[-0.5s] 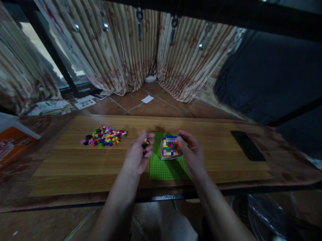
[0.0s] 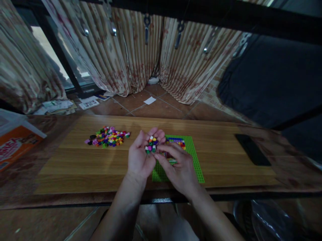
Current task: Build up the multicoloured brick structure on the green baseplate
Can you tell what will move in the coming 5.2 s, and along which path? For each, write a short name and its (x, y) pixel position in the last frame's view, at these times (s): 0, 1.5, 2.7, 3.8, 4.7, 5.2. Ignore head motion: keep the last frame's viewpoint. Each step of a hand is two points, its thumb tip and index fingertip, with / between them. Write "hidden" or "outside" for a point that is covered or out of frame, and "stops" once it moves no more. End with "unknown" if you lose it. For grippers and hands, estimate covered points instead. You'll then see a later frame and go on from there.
small green brick: (153, 151) (167, 145) (184, 140) hidden hidden hidden
left hand: (144, 131)/(156, 130) (169, 144)/(165, 152) (167, 144)/(163, 152) (165, 143)/(163, 152) (168, 144)/(166, 152) (171, 146)/(167, 149)
right hand: (158, 154)/(155, 151) (167, 148)/(165, 149) (182, 143)/(181, 137) (171, 147)/(170, 147) (174, 144)/(174, 144) (171, 147)/(172, 145)

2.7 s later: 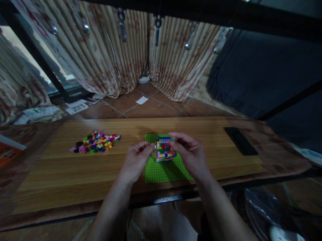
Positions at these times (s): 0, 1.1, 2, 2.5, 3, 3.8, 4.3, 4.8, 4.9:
left hand: (157, 144)/(154, 153) (155, 144)/(154, 153) (158, 145)/(157, 152) (161, 146)/(158, 150) (163, 145)/(155, 148) (161, 143)/(156, 148) stops
right hand: (171, 143)/(169, 136) (162, 148)/(161, 147) (164, 144)/(164, 143) (162, 148)/(162, 145) (162, 146)/(161, 146) (164, 149)/(162, 147) (161, 150)/(160, 149) (160, 152)/(159, 151) (160, 153)/(159, 152)

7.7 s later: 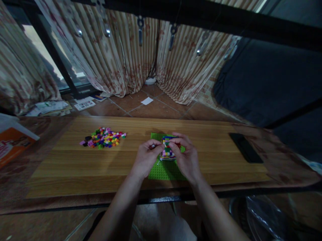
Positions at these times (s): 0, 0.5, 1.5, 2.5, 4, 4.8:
right hand: (171, 143)/(169, 143) (177, 142)/(175, 141) (164, 148)/(162, 143) (169, 144)/(171, 142) (166, 144)/(169, 136) (167, 144)/(166, 136)

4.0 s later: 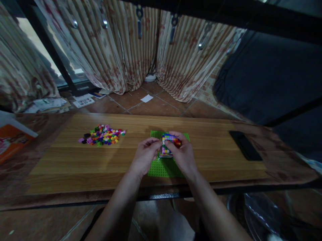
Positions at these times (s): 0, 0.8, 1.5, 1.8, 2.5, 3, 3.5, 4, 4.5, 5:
handful of small multicoloured bricks: hidden (151, 143) (147, 143) (149, 144) (142, 147) (145, 146) stops
small dark purple brick: hidden hidden hidden (153, 146) (182, 135) (183, 144) (180, 146) (184, 142) (182, 143) (180, 145)
left hand: (165, 143)/(161, 145) (166, 141)/(163, 145) (136, 128)/(151, 126) (133, 127)/(155, 125) (137, 132)/(145, 131) (143, 133)/(149, 134) stops
right hand: (166, 142)/(169, 133) (166, 141)/(166, 133) (172, 142)/(168, 140) (156, 149)/(152, 145) (181, 138)/(181, 136) (184, 147)/(184, 144) (179, 150)/(179, 146) (182, 145)/(183, 142) (180, 143)/(181, 142) (179, 144)/(181, 143)

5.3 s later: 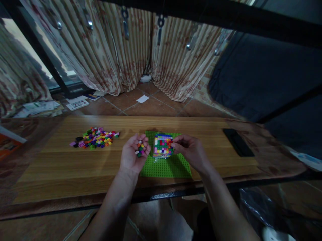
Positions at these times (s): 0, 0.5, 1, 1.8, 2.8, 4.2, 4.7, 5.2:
small dark green brick: (139, 155) (139, 153) (137, 156) (136, 161) (170, 146) (170, 146) hidden hidden
left hand: (138, 136)/(143, 136) (125, 130)/(143, 127) (127, 131)/(147, 128) (127, 132)/(142, 131) (132, 133)/(142, 133) (132, 133)/(141, 133) (126, 131)/(142, 129) (127, 129)/(149, 127)
right hand: (171, 145)/(173, 143) (168, 141)/(166, 144) (140, 158)/(137, 157) (138, 163)/(134, 164) (172, 147)/(170, 148) (168, 145)/(174, 145) (181, 136)/(185, 141) (165, 141)/(162, 141)

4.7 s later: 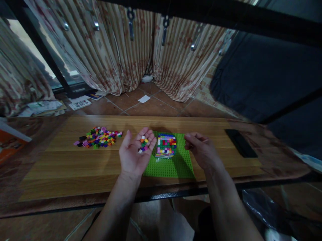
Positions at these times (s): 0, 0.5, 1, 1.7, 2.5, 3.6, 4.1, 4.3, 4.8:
handful of small multicoloured bricks: (144, 144) (148, 145) (150, 147) (142, 149) (141, 149) (141, 147) (142, 148) (143, 147) (148, 149)
small yellow brick: (146, 141) (152, 141) (157, 142) (170, 146) (170, 146) (170, 145) hidden hidden hidden
small orange brick: (142, 141) (147, 141) (150, 142) hidden hidden hidden hidden hidden (148, 144)
left hand: (130, 131)/(145, 129) (131, 129)/(153, 127) (133, 130)/(157, 128) (142, 137)/(146, 138) (143, 138)/(146, 138) (137, 134)/(144, 135) (137, 133)/(145, 134) (135, 131)/(147, 132) (137, 130)/(155, 131)
right hand: (184, 136)/(188, 142) (168, 141)/(165, 141) (159, 144)/(154, 143) (172, 146)/(170, 148) (172, 146)/(170, 149) (177, 138)/(177, 137) (171, 143)/(174, 141) (171, 142)/(175, 141) (156, 144)/(148, 138)

